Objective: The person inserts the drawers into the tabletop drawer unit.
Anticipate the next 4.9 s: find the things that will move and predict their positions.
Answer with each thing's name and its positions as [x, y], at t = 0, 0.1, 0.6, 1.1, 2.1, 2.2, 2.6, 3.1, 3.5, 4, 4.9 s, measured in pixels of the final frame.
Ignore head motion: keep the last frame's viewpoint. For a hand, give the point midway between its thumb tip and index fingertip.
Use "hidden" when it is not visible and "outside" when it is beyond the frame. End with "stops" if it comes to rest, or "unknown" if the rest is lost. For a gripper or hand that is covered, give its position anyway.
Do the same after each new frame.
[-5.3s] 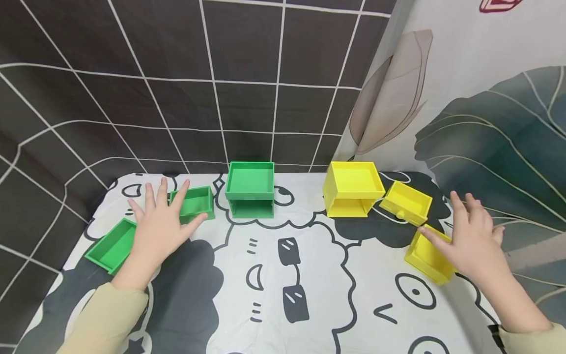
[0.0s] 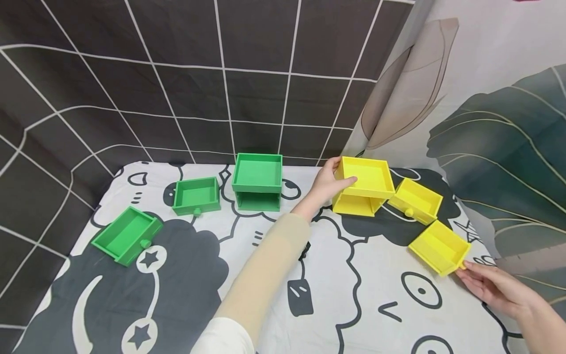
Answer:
yellow plastic drawer: [440, 248] [439, 245] [434, 238] [418, 233] [378, 221] [376, 220] [369, 218] [368, 216] [367, 215] [367, 213] [367, 209]
right hand: [469, 266] [467, 265] [453, 258] [434, 253] [391, 240] [387, 240] [380, 239] [378, 236] [377, 234] [376, 231] [376, 224]

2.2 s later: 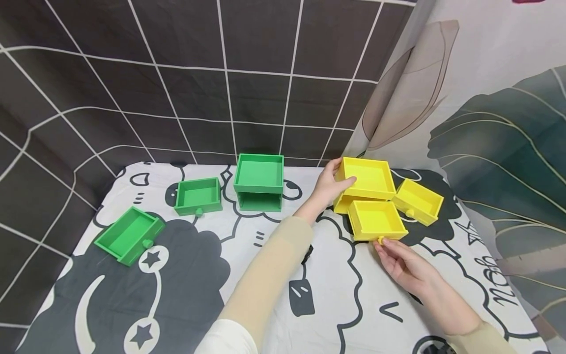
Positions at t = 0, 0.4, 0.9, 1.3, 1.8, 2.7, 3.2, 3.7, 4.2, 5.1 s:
yellow plastic drawer: [377, 220] [371, 218] [369, 217] [368, 215] [368, 214] [368, 209] [366, 205] [365, 201] stops
right hand: [388, 240] [381, 240] [379, 236] [378, 234] [377, 232] [377, 225] [373, 216] [369, 206] stops

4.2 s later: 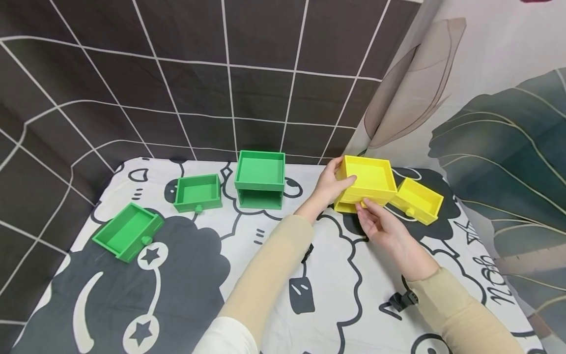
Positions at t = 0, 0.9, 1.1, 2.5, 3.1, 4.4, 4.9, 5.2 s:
yellow plastic drawer: [417, 201] [417, 201] [417, 201] [417, 201] [417, 201] [418, 201] [420, 205] [423, 213]
right hand: [369, 199] [371, 203] [375, 208] [416, 212] [419, 211] [420, 210] [424, 216] [429, 224]

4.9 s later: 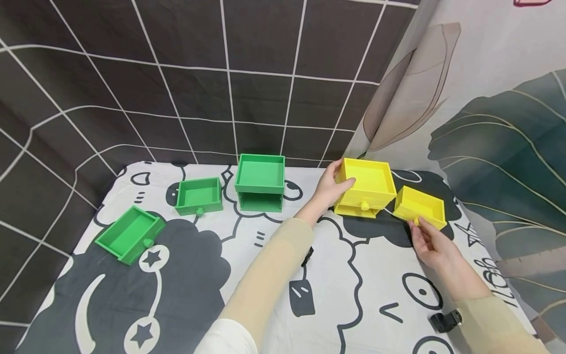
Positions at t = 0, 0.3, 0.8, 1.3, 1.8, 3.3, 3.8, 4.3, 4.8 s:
yellow plastic drawer: [419, 207] [422, 215] [423, 224] [417, 235] [408, 237] [367, 227] [363, 224] stops
right hand: [424, 218] [429, 226] [431, 239] [424, 251] [415, 256] [374, 246] [370, 242] [370, 237] [369, 234]

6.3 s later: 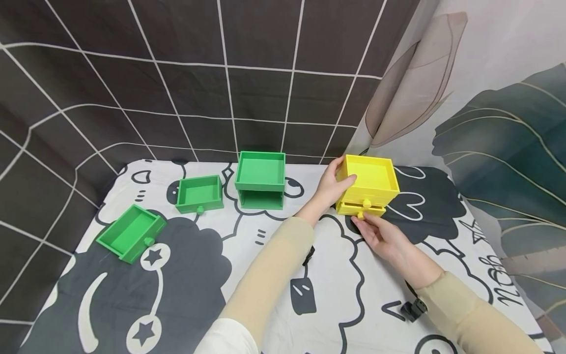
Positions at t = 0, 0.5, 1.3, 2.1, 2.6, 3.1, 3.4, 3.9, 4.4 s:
left hand: [354, 165] [354, 165] [354, 164] [356, 162] [338, 149] [296, 146] [267, 152] [226, 169] [208, 192]
right hand: [367, 213] [365, 209] [366, 212] [368, 211] [367, 194] [362, 162] [347, 155] [322, 153] [303, 159]

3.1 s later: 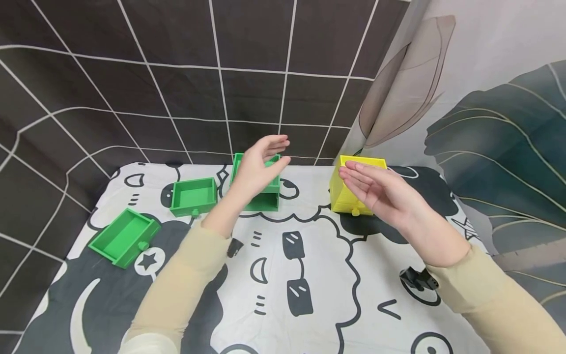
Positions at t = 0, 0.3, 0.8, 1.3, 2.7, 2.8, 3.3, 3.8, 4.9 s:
left hand: [291, 147] [261, 154] [221, 171] [203, 195] [195, 220] [197, 220] [196, 217] [199, 213] [198, 208]
right hand: [356, 163] [341, 156] [316, 154] [298, 160] [277, 164] stops

